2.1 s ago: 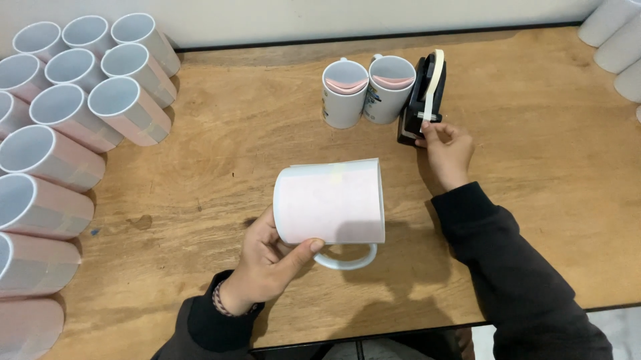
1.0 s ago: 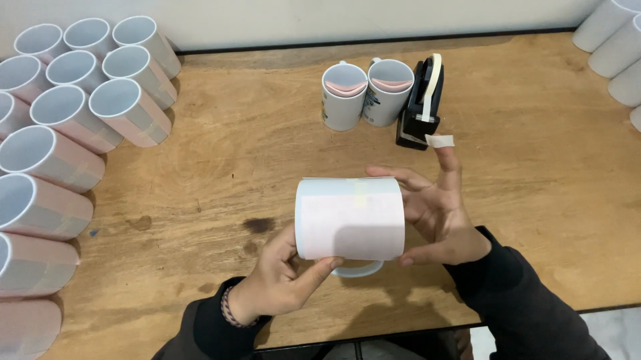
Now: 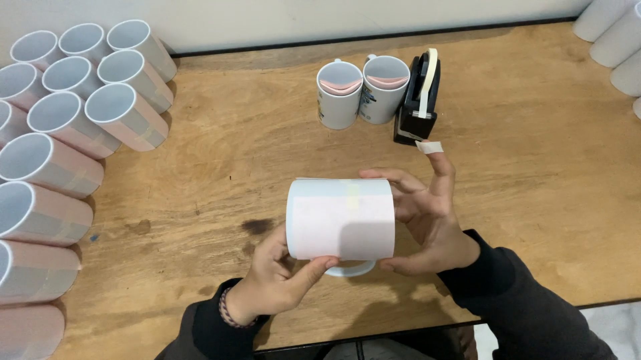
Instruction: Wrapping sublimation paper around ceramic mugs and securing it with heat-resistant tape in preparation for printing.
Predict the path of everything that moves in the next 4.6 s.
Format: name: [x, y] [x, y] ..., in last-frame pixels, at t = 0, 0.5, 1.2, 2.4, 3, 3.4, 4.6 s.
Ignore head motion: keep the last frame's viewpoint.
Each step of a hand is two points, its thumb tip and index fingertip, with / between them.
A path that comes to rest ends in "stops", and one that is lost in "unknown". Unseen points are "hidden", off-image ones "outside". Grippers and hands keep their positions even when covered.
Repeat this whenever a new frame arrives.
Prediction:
white mug wrapped in pink paper: [340, 220] [343, 228] [342, 228] [324, 200] [321, 202] [323, 208] [344, 221]
small piece of tape: [430, 147] [429, 146] [422, 144] hidden [351, 255] [348, 242] hidden
left hand: [331, 261]/[326, 227] [330, 267]/[325, 227] [331, 268]/[324, 224] [322, 238]/[314, 201] [330, 242]/[322, 215] [333, 247]/[322, 221] [336, 264]/[334, 217]
right hand: [379, 261]/[425, 147] [395, 276]/[428, 146] [398, 271]/[423, 146] [424, 218]/[412, 219] [358, 262]/[394, 204] [352, 248]/[402, 210] [356, 240]/[410, 172]

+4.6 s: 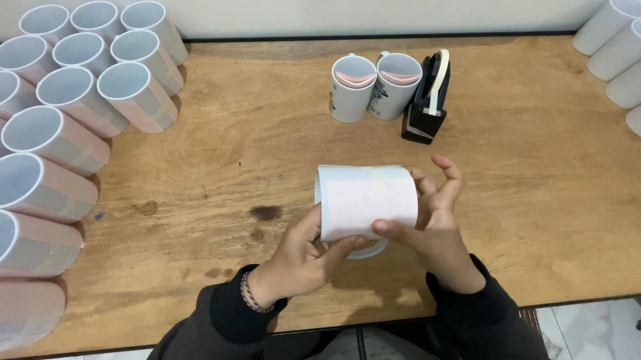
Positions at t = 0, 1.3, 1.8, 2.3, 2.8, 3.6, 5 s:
white mug wrapped in pink paper: [367, 203] [407, 104] [405, 126] [417, 118] [413, 132] [432, 134] [408, 155]
small piece of tape: hidden hidden hidden hidden [378, 159] [395, 178] [381, 199]
left hand: [361, 243]/[359, 199] [404, 144]/[391, 128] [382, 121]/[391, 119] [398, 164]/[392, 158] [384, 143]/[360, 33] [413, 201]/[412, 127] [379, 153]/[382, 150]
right hand: [378, 223]/[430, 160] [435, 95]/[371, 94] [432, 101]/[371, 115] [446, 110]/[380, 117] [441, 156]/[384, 102] [450, 180]/[405, 93] [433, 194]/[374, 121]

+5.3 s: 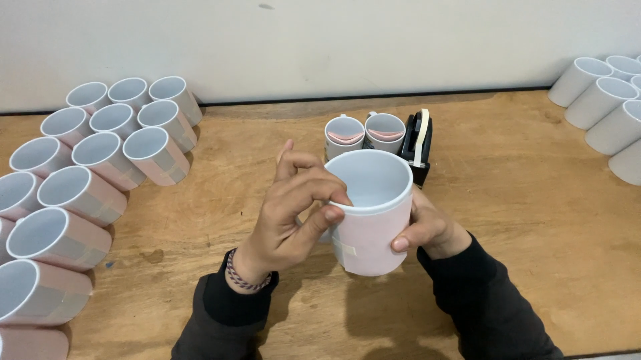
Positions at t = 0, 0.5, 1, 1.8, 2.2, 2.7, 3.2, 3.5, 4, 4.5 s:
white mug wrapped in pink paper: [370, 212] [367, 204] [353, 199] [338, 196] [334, 195] [337, 196] [334, 205] [359, 215] [383, 202] [382, 206]
small piece of tape: [347, 250] [354, 230] [335, 213] [335, 223] [338, 224] [342, 225] [315, 227] [329, 229] [351, 233] [353, 239]
left hand: [339, 210]/[342, 208] [346, 211]/[350, 166] [321, 168]/[330, 160] [314, 182]/[313, 172] [318, 184]/[316, 174] [325, 188]/[322, 180] [304, 182]/[305, 174] [333, 236]/[330, 166] [362, 254]/[350, 175] [366, 252]/[354, 186]
right hand: [396, 244]/[349, 182] [392, 213]/[343, 178] [378, 200]/[338, 200] [349, 222]/[349, 170] [339, 227]/[347, 176] [326, 238]/[350, 178] [405, 201]/[361, 167] [380, 234]/[353, 184] [403, 232]/[370, 144] [407, 236]/[371, 162]

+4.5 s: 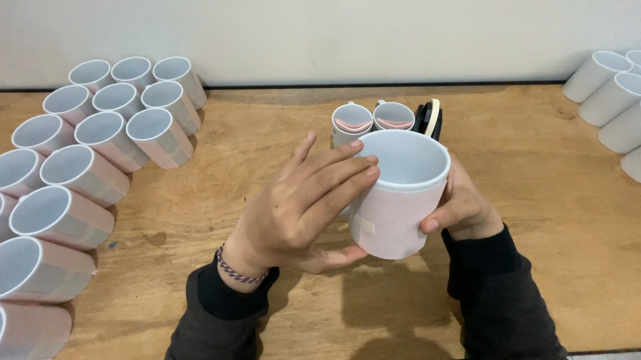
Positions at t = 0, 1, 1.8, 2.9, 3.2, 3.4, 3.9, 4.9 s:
white mug wrapped in pink paper: [397, 195] [373, 207] [376, 206] [385, 187] [389, 194] [392, 196] [392, 204] [386, 167]
small piece of tape: [366, 227] [338, 238] [345, 239] hidden hidden hidden hidden hidden
left hand: [379, 241]/[371, 172] [337, 191]/[343, 192] [346, 191]/[351, 195] [400, 265]/[389, 193] [404, 255]/[383, 207] [400, 255]/[388, 202] [398, 273]/[391, 174] [389, 204]/[355, 131]
right hand: [421, 227]/[385, 150] [409, 222]/[367, 161] [408, 209]/[366, 162] [421, 152]/[376, 137] [422, 162]/[377, 144] [426, 164]/[380, 148] [432, 208]/[385, 170] [385, 182]/[401, 130]

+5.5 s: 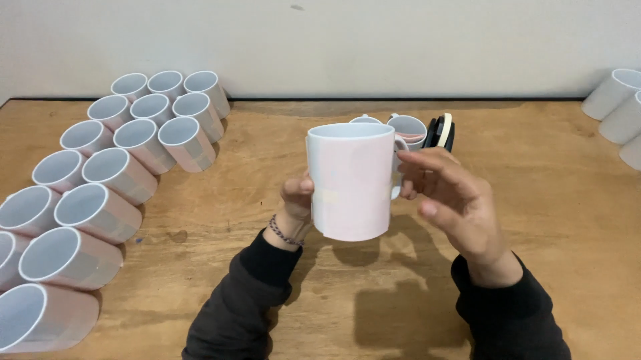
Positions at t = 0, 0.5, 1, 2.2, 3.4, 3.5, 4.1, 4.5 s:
white mug wrapped in pink paper: [351, 182] [349, 198] [332, 193] [276, 178] [122, 190] [126, 187] [125, 181] [129, 179]
left hand: [314, 185]/[357, 149] [300, 186]/[367, 148] [310, 189]/[353, 148] [307, 200]/[288, 141] [175, 201]/[136, 180] [174, 202]/[135, 183] [176, 194]/[137, 185] [176, 191]/[136, 185]
right hand: [418, 204]/[404, 158] [408, 160]/[384, 161] [397, 170]/[378, 167] [322, 208]/[339, 152] [147, 203]/[158, 174] [151, 202]/[164, 169] [157, 191]/[168, 162] [157, 191]/[167, 161]

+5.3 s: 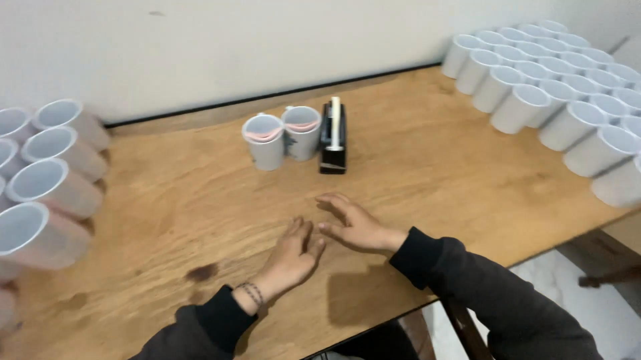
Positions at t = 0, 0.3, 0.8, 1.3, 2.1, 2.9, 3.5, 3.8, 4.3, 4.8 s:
plain white mug: [520, 108] [520, 108] [365, 112] [369, 126] [430, 227] [456, 245] [463, 249] [467, 250] [471, 250] [467, 265]
pink sublimation paper sheet: hidden hidden hidden hidden [440, 155] [440, 155] [475, 151] [490, 140] [533, 203] [465, 249]
left hand: [325, 240]/[310, 224] [349, 182]/[348, 180] [360, 106]/[335, 122] [341, 139]/[341, 141] [398, 216]/[406, 227] [422, 252]/[435, 242] [424, 266]/[434, 254] [427, 265]/[438, 256] [425, 259]/[441, 253] [429, 269]/[438, 269]
right hand: [319, 230]/[314, 203] [374, 173]/[383, 151] [346, 148]/[371, 118] [354, 157]/[381, 117] [438, 211]/[443, 164] [469, 155]/[463, 163] [465, 154]/[462, 161] [484, 143]/[483, 141] [495, 189]/[470, 195] [447, 239]/[437, 211]

